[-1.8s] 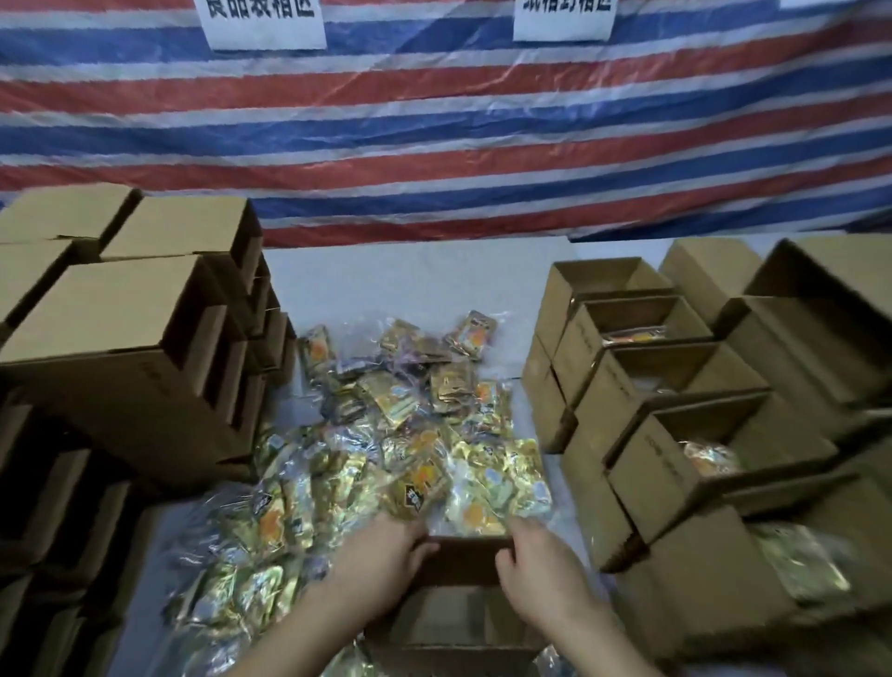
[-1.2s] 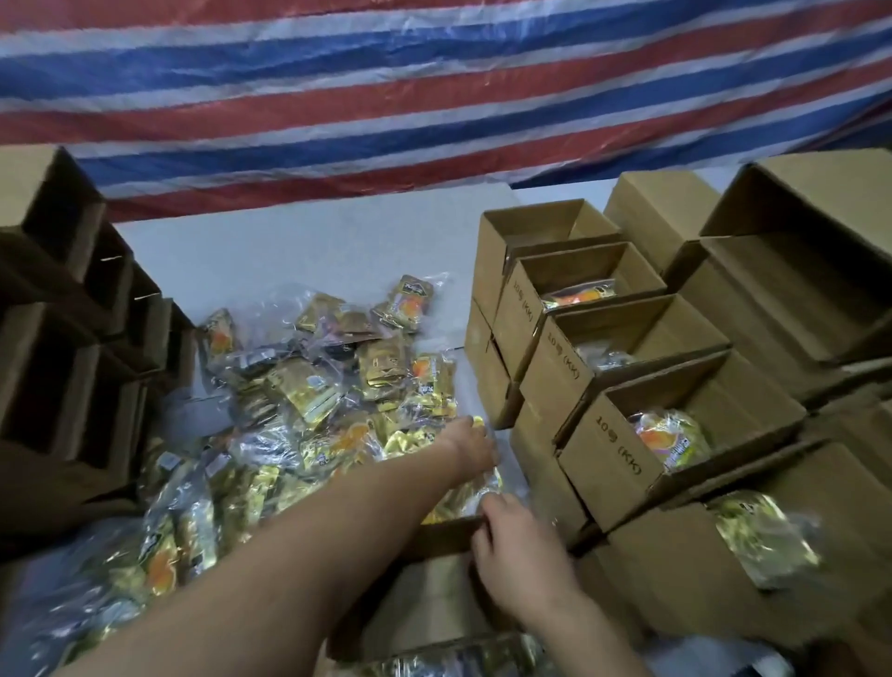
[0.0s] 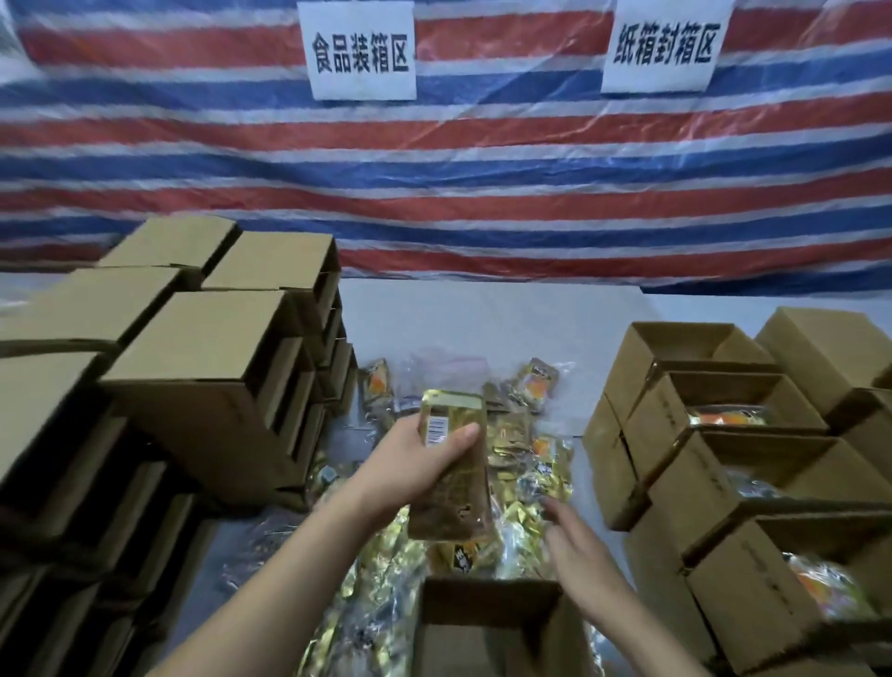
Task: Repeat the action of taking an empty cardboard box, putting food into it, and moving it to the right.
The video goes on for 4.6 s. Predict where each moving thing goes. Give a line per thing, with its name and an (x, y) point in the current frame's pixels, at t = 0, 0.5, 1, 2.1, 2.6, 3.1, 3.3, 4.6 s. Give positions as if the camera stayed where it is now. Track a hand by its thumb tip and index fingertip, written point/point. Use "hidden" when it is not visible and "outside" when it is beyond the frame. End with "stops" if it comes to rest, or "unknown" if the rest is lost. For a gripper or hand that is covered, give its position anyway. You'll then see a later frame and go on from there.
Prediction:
small open cardboard box: (495, 631) (495, 631) outside (505, 663) (493, 658) (521, 642) stops
clear bag of gold snack packets: (450, 468) (581, 468) (466, 619) (452, 655) (446, 646) (486, 665) stops
clear bag of gold snack packets: (548, 461) (548, 461) (548, 461) (548, 461) (548, 461) (556, 457) (553, 453) (607, 407)
left hand: (476, 425)/(477, 437) (578, 393)/(538, 342) (441, 591)/(466, 608) (446, 573)/(446, 610) (442, 574)/(446, 609) (568, 465)/(558, 456) (583, 470)/(562, 447) (464, 406)/(472, 414)
right hand: (534, 512)/(531, 490) (571, 453)/(512, 421) (483, 664)/(463, 652) outside (444, 649)/outside (584, 520)/(574, 539) (589, 531)/(587, 550) (595, 383)/(567, 385)

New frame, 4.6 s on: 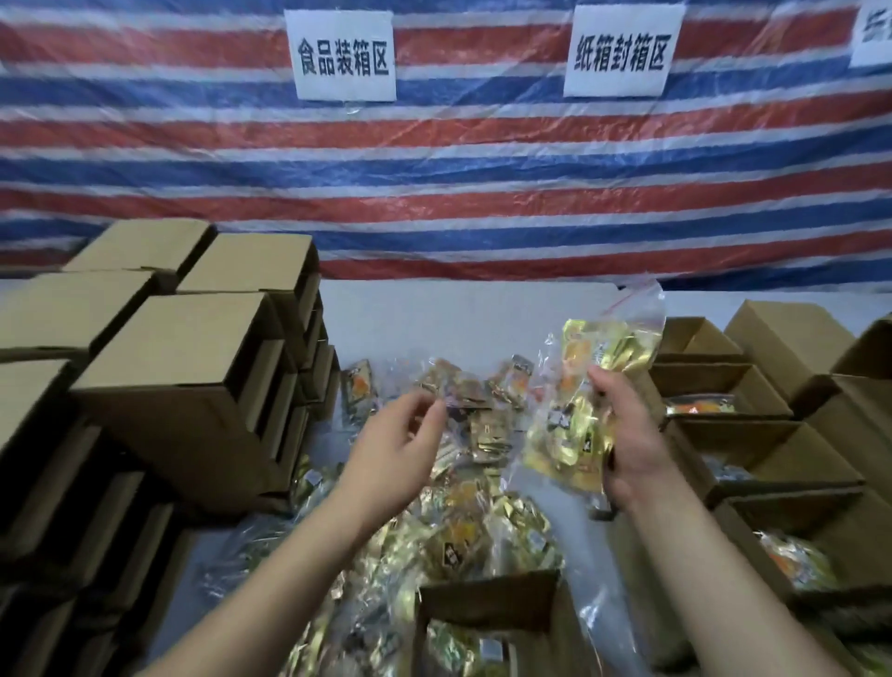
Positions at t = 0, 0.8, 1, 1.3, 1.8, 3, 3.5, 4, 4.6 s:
small open cardboard box: (499, 628) (491, 644) (493, 646) (489, 648) (489, 651) (576, 541) (526, 450) (521, 434) (537, 432)
clear bag of gold snack packets: (585, 398) (449, 648) (452, 645) (451, 639) (475, 638) (571, 513) (523, 443) (516, 429) (535, 425)
left hand: (447, 401)/(455, 409) (427, 566)/(438, 603) (427, 571)/(436, 610) (426, 573)/(430, 614) (428, 579)/(428, 627) (496, 479)/(507, 462) (462, 475)/(464, 451) (458, 482)/(465, 452) (479, 455)/(474, 447)
right hand: (573, 374)/(547, 377) outside/(435, 620) (472, 662)/(455, 610) (420, 673)/outside (432, 670)/(434, 670) (621, 474)/(612, 480) (583, 412)/(558, 409) (552, 394)/(541, 383) (566, 397)/(552, 384)

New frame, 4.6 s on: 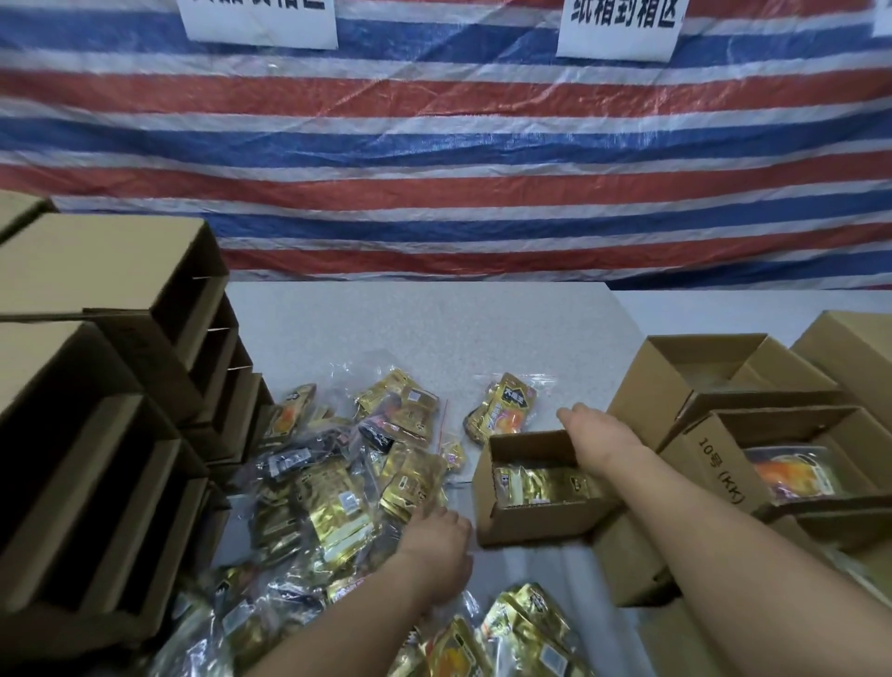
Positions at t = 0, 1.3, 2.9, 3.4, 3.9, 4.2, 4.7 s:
small open cardboard box: (56, 419) outside hidden hidden hidden outside outside
clear bag of gold snack packets: (503, 408) (503, 408) (503, 408) (479, 448) (428, 535) (354, 662) outside
left hand: (471, 538)/(462, 521) outside unknown
right hand: (585, 445)/(564, 425) (104, 462)/(66, 454) unknown

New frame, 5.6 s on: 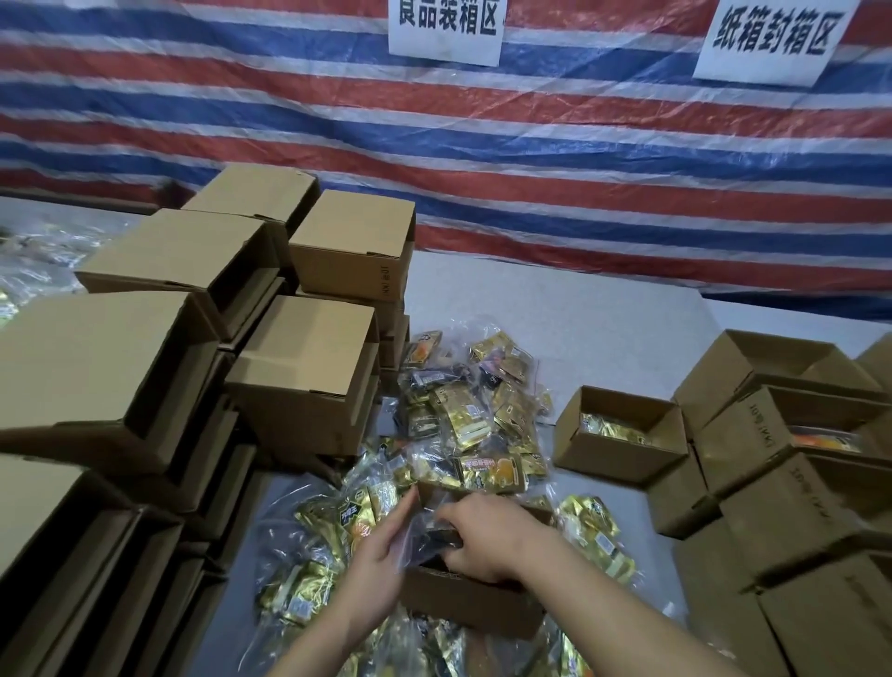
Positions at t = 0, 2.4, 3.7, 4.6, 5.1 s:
small open cardboard box: (474, 569) (494, 552) (473, 576) (478, 579) (497, 587)
clear bag of gold snack packets: (432, 535) (502, 565) (470, 574) hidden hidden
clear bag of gold snack packets: (592, 528) (591, 544) (526, 470) (441, 571) (496, 584)
left hand: (420, 526)/(424, 485) (578, 501)/(562, 498) (423, 511)/(438, 499) (413, 512)/(431, 504) (467, 521)/(474, 513)
right hand: (445, 549)/(435, 522) (540, 537)/(543, 541) (488, 493)/(509, 430) (432, 579)/(452, 589) (552, 551)/(531, 544)

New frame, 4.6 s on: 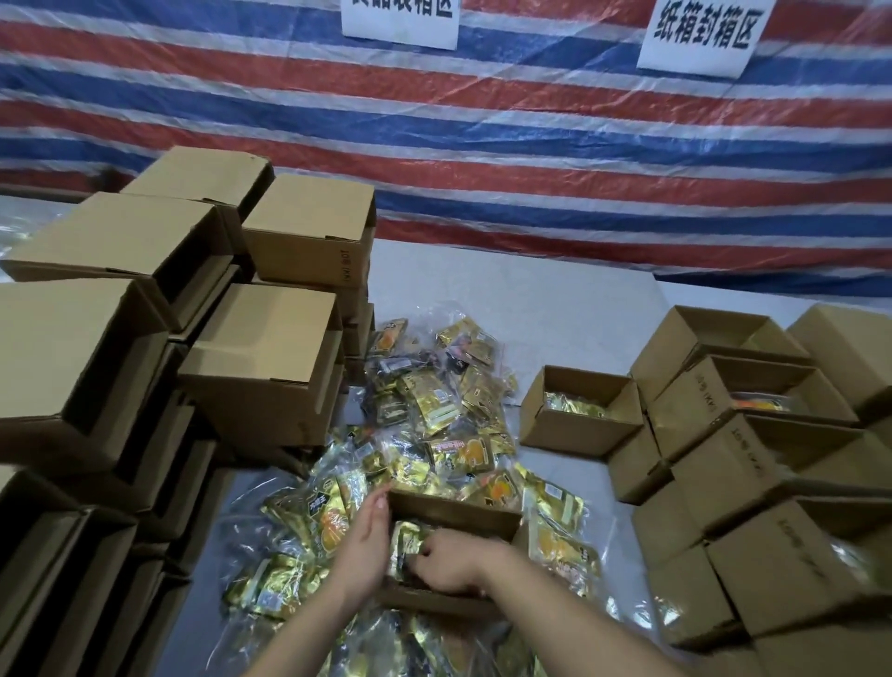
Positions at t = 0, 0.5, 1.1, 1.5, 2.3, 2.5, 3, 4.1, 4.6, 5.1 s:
small open cardboard box: (449, 554) (467, 561) (622, 527) (596, 487) (583, 454) (582, 459) (595, 450) stops
clear bag of gold snack packets: (413, 551) (469, 558) (625, 521) (596, 485) (560, 446) (576, 454) (586, 446) stops
heap of bagged gold snack packets: (355, 551) (355, 551) (355, 551) (355, 551) (355, 551) (355, 551) (355, 551) (431, 623) (423, 581) (408, 557)
left hand: (382, 494)/(400, 486) (435, 499)/(443, 492) unknown
right hand: (402, 558)/(423, 567) (518, 521)/(498, 517) (672, 486)/(657, 487) (647, 456)/(635, 461) (583, 434)/(581, 432) (576, 485)/(563, 472) (605, 467)/(592, 459) (569, 594)/(587, 619) (509, 547)/(532, 531) (522, 534)/(538, 539)

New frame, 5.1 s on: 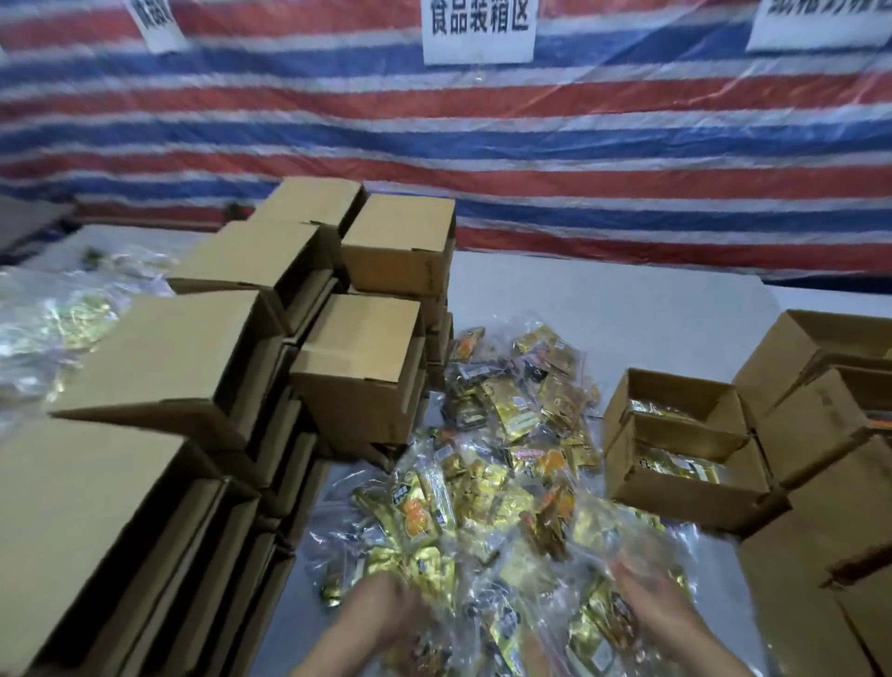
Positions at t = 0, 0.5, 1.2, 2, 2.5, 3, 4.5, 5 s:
small open cardboard box: (400, 240) (400, 240) (387, 245) (597, 343) (590, 606) (622, 645) (595, 612) (596, 597)
clear bag of gold snack packets: (620, 537) (620, 533) (621, 527) (621, 527) (621, 527) (647, 553) (628, 547) (551, 589)
heap of bagged gold snack packets: (488, 558) (480, 530) stops
left hand: (418, 576)/(413, 607) (429, 295)/(400, 272) (419, 260)/(415, 254) (555, 259)/(567, 255) (594, 478)/(578, 500) (632, 571)/(620, 537) (548, 530)/(549, 511) (532, 522)/(543, 523)
right hand: (607, 549)/(625, 559) (604, 493)/(619, 458) (574, 398)/(578, 415) (649, 265)/(647, 247) (647, 558)/(647, 559) (703, 603)/(703, 602) (615, 542)/(615, 527) (551, 616)/(550, 579)

